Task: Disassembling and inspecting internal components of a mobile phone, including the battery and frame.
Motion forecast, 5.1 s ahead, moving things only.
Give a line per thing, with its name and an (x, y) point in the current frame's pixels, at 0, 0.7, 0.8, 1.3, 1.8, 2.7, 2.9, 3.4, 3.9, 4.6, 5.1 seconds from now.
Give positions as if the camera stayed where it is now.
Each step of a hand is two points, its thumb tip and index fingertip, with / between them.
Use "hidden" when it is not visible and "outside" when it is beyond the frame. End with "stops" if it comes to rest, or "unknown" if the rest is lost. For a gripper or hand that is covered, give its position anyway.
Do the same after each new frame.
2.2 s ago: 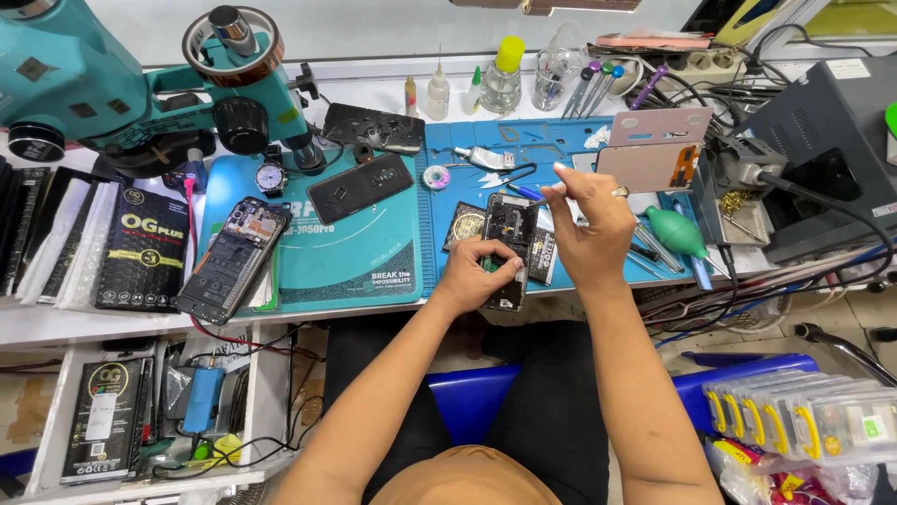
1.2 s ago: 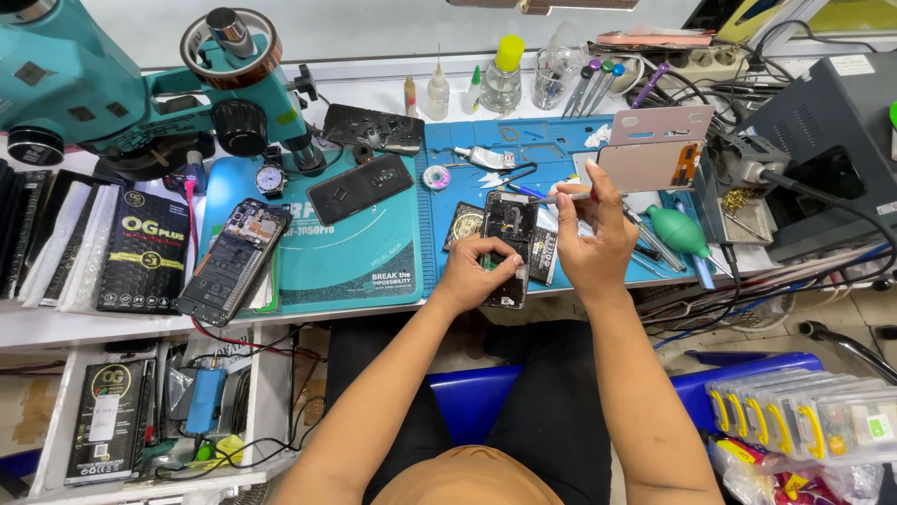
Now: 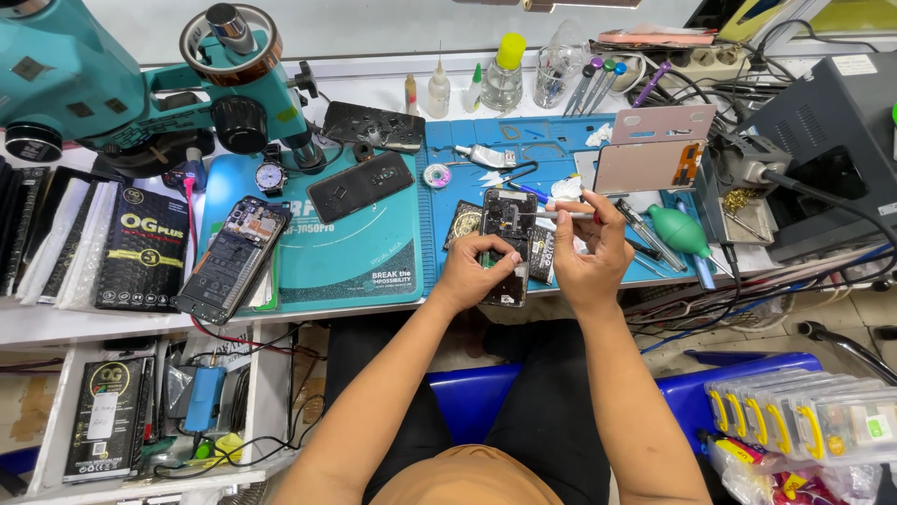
silver screwdriver with red cap: (563, 215) (564, 214) (564, 214) (564, 214) (561, 216) (559, 215) (559, 215) (543, 211) (544, 209) (539, 204) (574, 203)
right hand: (563, 213)/(586, 193) (564, 213)/(589, 193) (564, 214)/(588, 193) (564, 212)/(590, 191) (559, 213)/(583, 192) (560, 212)/(581, 192) (559, 213)/(582, 191) (540, 211)/(544, 184) (547, 203)/(549, 182) (543, 203)/(546, 174) (563, 204)/(604, 167)

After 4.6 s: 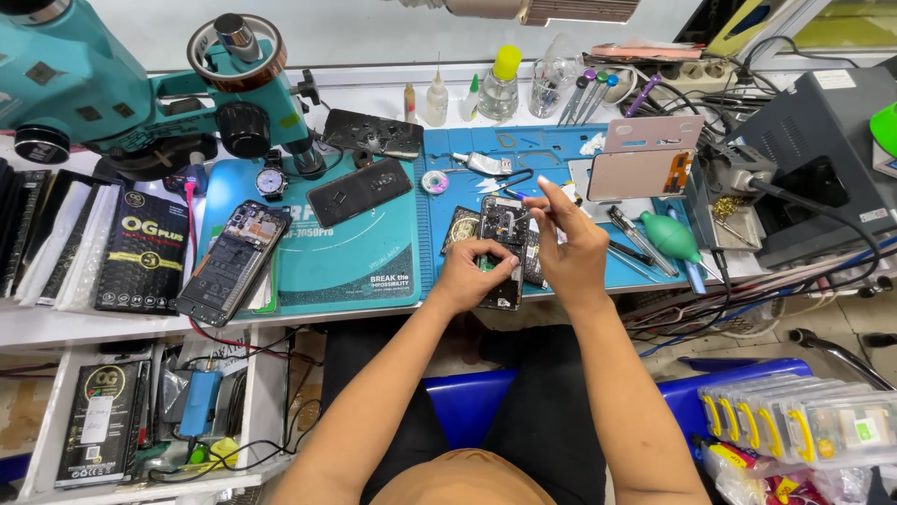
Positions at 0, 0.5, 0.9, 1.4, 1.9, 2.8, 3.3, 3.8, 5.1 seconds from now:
silver screwdriver with red cap: (535, 210) (568, 210) (571, 240) (574, 243) (574, 243) (570, 243) (556, 241) (552, 239) (574, 235)
left hand: (516, 261)/(513, 262) (519, 255)/(518, 249) (524, 263)/(519, 250) (522, 262)/(518, 249) (523, 262)/(520, 249) (525, 264)/(521, 248) (523, 265)/(514, 215) (521, 263)/(513, 215) (519, 254)/(515, 231)
right hand: (539, 209)/(542, 181) (558, 210)/(597, 175) (562, 238)/(603, 204) (564, 242)/(603, 207) (563, 242)/(603, 209) (559, 241)/(599, 206) (549, 239)/(579, 217) (543, 235)/(568, 216) (568, 230)/(608, 209)

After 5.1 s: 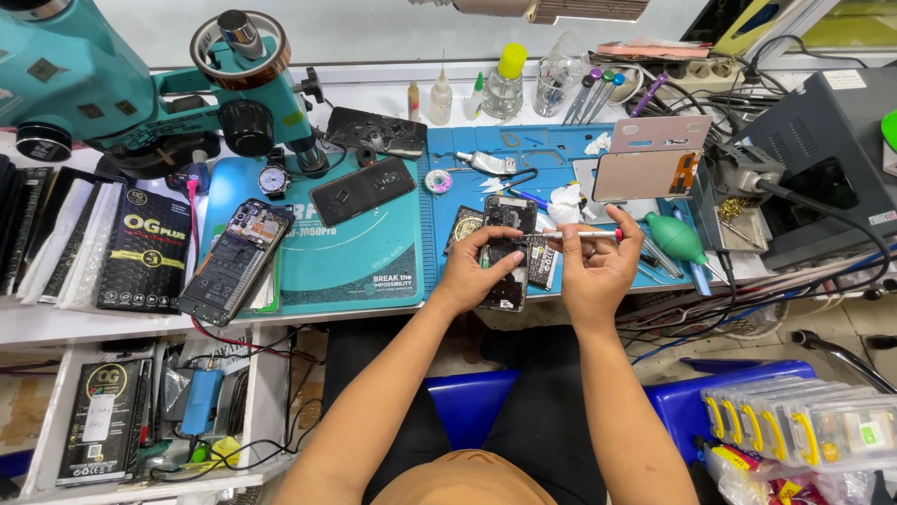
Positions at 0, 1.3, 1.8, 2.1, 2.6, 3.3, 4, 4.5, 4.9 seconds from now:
opened black phone with printed screen film: (507, 252) (509, 251) (507, 252) (508, 254) (506, 250) (503, 250) (487, 232) (484, 211) (475, 199)
silver screwdriver with red cap: (577, 234) (559, 240) (544, 238) (543, 233) (542, 228) (539, 236) (527, 176) (530, 186) (530, 186)
left hand: (522, 253)/(518, 231) (527, 265)/(485, 186) (526, 265)/(485, 187) (527, 266)/(484, 186) (522, 262)/(477, 183) (517, 260)/(471, 184) (494, 228)/(478, 207) (457, 215)/(472, 187) (448, 198)/(447, 186)
right hand: (572, 230)/(612, 209) (551, 239)/(582, 222) (540, 239)/(555, 213) (543, 232)/(546, 203) (546, 227)/(552, 198) (539, 229)/(551, 208) (536, 193)/(534, 179) (494, 265)/(489, 228) (493, 236)/(516, 188)

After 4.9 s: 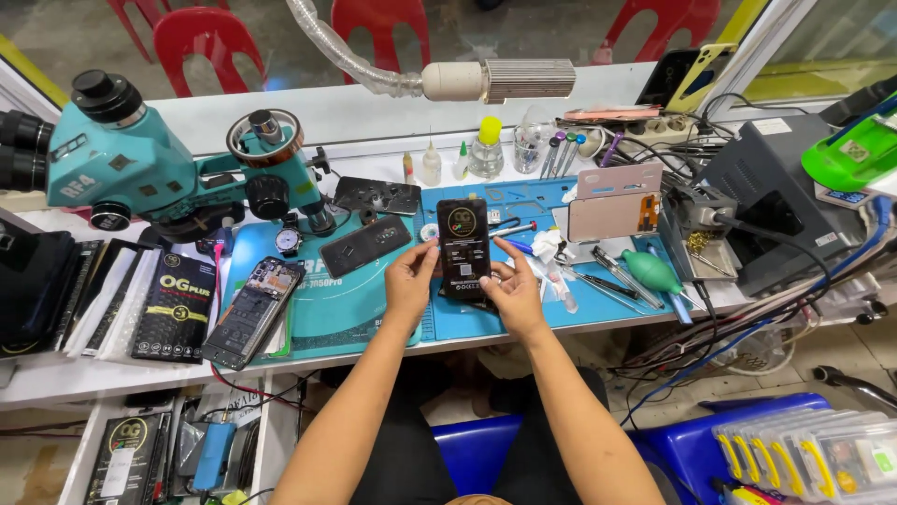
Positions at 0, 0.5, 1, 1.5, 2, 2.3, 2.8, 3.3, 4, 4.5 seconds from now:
left hand: (440, 249)/(439, 239) (450, 260)/(439, 239) stops
right hand: (483, 280)/(499, 237) (482, 283)/(496, 240) (481, 283)/(495, 241) (480, 282)/(493, 241) (480, 283)/(493, 242) (480, 283)/(493, 242) (480, 283)/(493, 242) (479, 284)/(495, 242) (481, 282)/(491, 252) (480, 283)/(493, 254)

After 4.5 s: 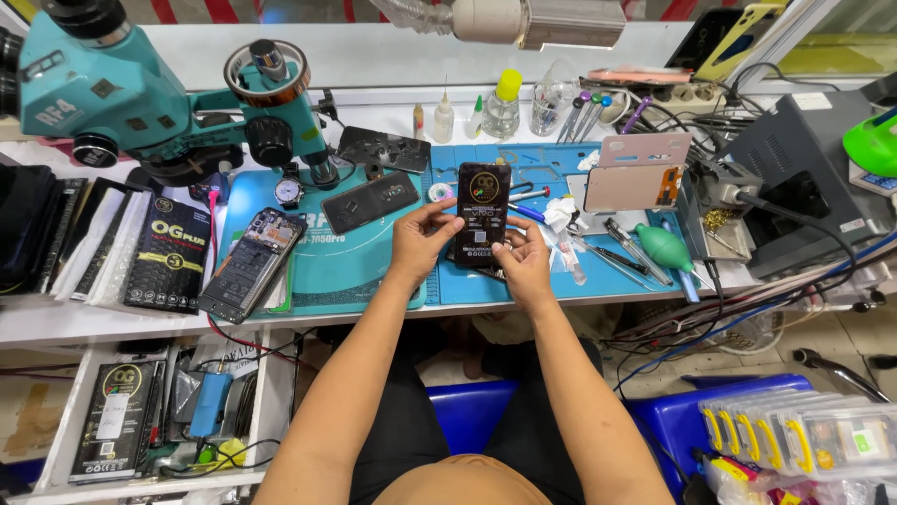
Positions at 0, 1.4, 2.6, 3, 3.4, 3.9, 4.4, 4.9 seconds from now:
opened black phone with printed screen film: (481, 215) (498, 245) (497, 249) (498, 249) (497, 249) (488, 240) (368, 285) (311, 295)
left hand: (465, 221)/(454, 198) (436, 201)/(437, 203) (451, 211)/(446, 213) (413, 203)/(411, 202) (358, 212)/(354, 188) (483, 281)/(455, 259) (345, 277)/(395, 264) (273, 315)/(344, 268)
right hand: (488, 244)/(504, 215) (511, 279)/(520, 232) (509, 286)/(519, 237) (510, 284)/(520, 238) (511, 283)/(521, 239) (487, 274)/(514, 225) (400, 317)/(390, 270) (339, 224)/(359, 208)

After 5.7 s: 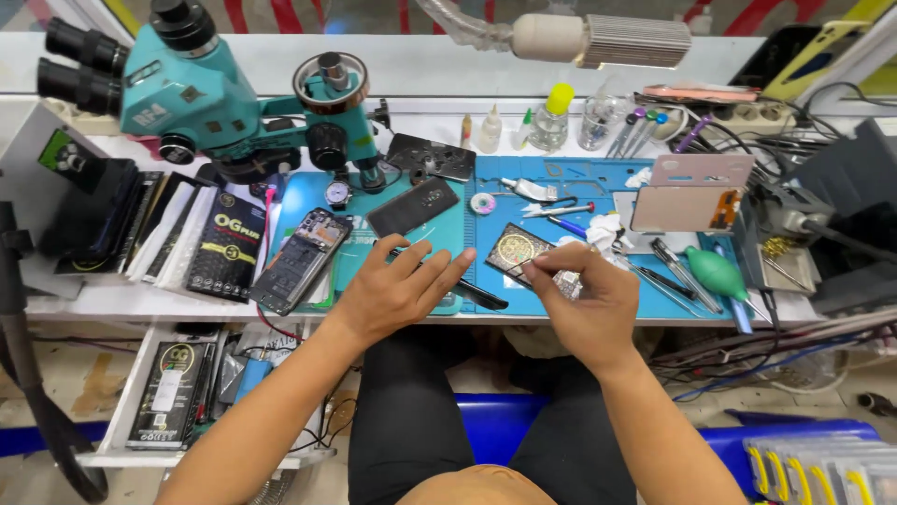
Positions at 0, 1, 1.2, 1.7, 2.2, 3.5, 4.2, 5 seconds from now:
opened black phone with printed screen film: (455, 285) (483, 298) (458, 270) (501, 265) (495, 266) (457, 247) (456, 255) (418, 377)
small SIM card tray: (534, 262) (564, 290) (582, 285) (570, 295) (561, 292) (565, 267) (542, 253) hidden
left hand: (445, 268)/(468, 251) (482, 312)/(473, 246) (486, 278)/(469, 247) (475, 228)/(516, 256) (467, 230)/(508, 255) (448, 239)/(489, 239) (454, 256)/(488, 244) (415, 402)/(460, 355)
right hand: (527, 265)/(538, 261) (568, 293)/(586, 297) (596, 292)/(614, 296) (574, 296)/(593, 306) (572, 295)/(622, 289) (563, 269)/(592, 256) (547, 248)/(554, 244) (435, 227)/(424, 221)

